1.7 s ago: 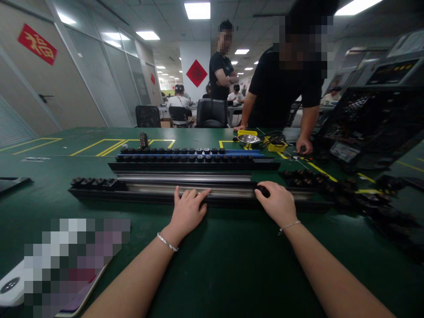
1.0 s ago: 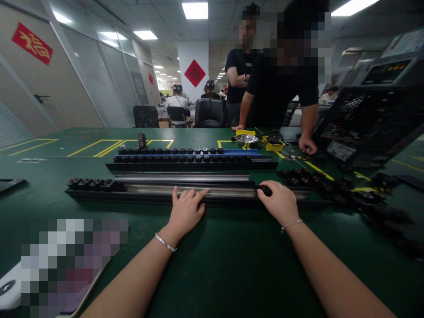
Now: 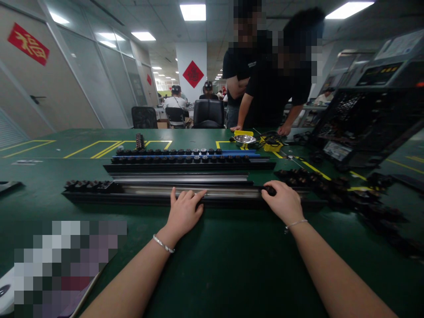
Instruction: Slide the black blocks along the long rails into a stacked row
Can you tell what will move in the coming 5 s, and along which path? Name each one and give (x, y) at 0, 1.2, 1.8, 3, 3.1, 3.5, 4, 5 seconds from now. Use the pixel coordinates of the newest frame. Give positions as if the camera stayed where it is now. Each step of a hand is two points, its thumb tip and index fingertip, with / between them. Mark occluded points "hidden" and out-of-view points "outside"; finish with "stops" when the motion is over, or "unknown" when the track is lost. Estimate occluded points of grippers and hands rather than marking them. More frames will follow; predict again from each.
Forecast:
black plastic block: (269, 190) (277, 190) (280, 190) (289, 189) (291, 189) (298, 190) (303, 190) (313, 191)
right hand: (265, 190)/(264, 188) (273, 190)/(272, 188) (276, 191)/(275, 188) (284, 190)/(283, 186) (285, 190)/(284, 185) (292, 190)/(292, 186) (293, 190)/(299, 186) (301, 191)/(307, 186)

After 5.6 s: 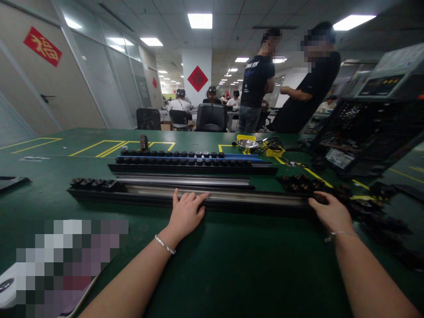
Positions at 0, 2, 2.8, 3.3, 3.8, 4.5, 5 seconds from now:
black plastic block: (119, 185) (119, 185) (119, 186) (119, 188) (120, 187) (128, 187) (131, 187)
left hand: (202, 206)/(208, 194) (190, 194)/(189, 184) (134, 185)/(121, 185) (135, 188)/(132, 189) (137, 188)/(132, 187) (141, 189)/(140, 182) (142, 189)/(142, 182)

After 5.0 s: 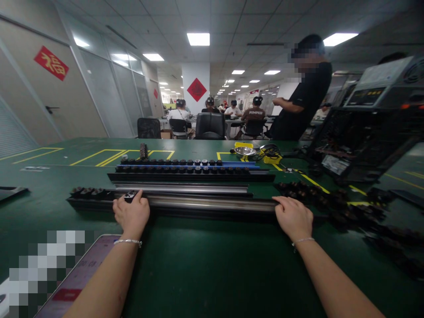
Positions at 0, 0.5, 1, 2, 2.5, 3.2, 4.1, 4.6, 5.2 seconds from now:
black plastic block: (130, 196) (132, 197) (137, 196) (142, 197) (147, 196) (152, 197) (159, 197) (162, 197) (166, 197)
left hand: (141, 198)/(141, 191) (142, 198)/(143, 191) (146, 198)/(147, 192) (148, 197)/(144, 186) (151, 196)/(142, 190) (156, 197)/(150, 191) (163, 197)/(158, 193) (166, 197)/(161, 193) (169, 198)/(163, 193)

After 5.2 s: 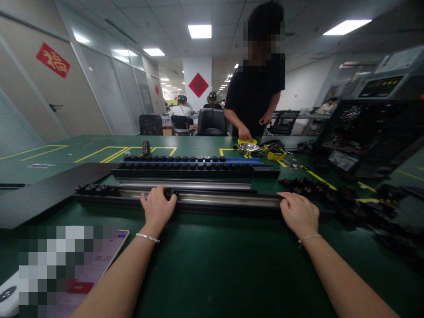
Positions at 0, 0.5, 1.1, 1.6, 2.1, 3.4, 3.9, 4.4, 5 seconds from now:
black plastic block: (169, 193) (170, 194) (171, 195) (175, 195) (178, 195) (184, 196) (188, 195) (192, 196) (195, 196)
left hand: (172, 194)/(166, 189) (174, 194)/(168, 189) (176, 193)/(171, 190) (173, 191)/(173, 190) (172, 190)/(173, 192) (176, 192)/(178, 196) (180, 194)/(183, 196) (184, 195)/(186, 197) (188, 198)/(191, 197)

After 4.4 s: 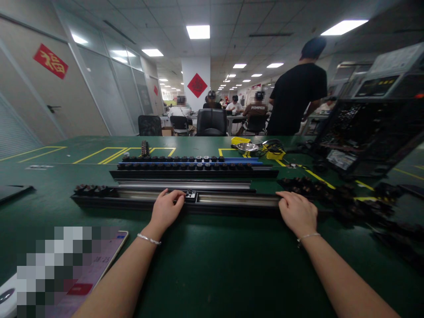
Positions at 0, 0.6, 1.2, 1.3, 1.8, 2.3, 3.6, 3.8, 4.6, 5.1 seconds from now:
black plastic block: (191, 196) (194, 197) (197, 196) (198, 197) (202, 197) (204, 197) (212, 198) (212, 197) (218, 198) (222, 198)
left hand: (183, 195)/(186, 197) (187, 198)/(190, 197) (190, 200)/(193, 198) (191, 201)/(194, 198) (195, 202)/(197, 198) (196, 203)/(199, 198) (205, 209)/(208, 198) (206, 210)/(208, 198) (211, 215)/(214, 199) (213, 218)/(217, 201)

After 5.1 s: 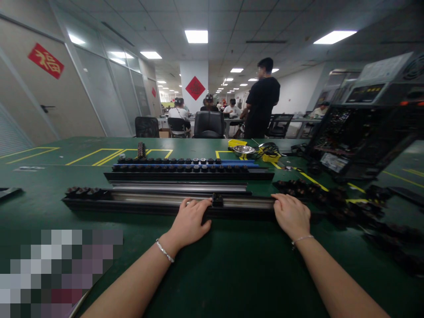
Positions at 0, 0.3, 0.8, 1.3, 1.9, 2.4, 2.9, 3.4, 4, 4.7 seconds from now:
black plastic block: (217, 201) (219, 200) (222, 201) (226, 201) (228, 200) (228, 200) (229, 200) (237, 200) (239, 200) (244, 202)
right hand: (279, 201)/(270, 197) (279, 201)/(271, 197) (267, 202)/(262, 196) (238, 216)/(230, 204) (236, 217)/(228, 201) (223, 198)/(224, 194) (226, 200)/(226, 196) (234, 199)/(233, 196) (236, 200)/(235, 195) (240, 200)/(238, 194)

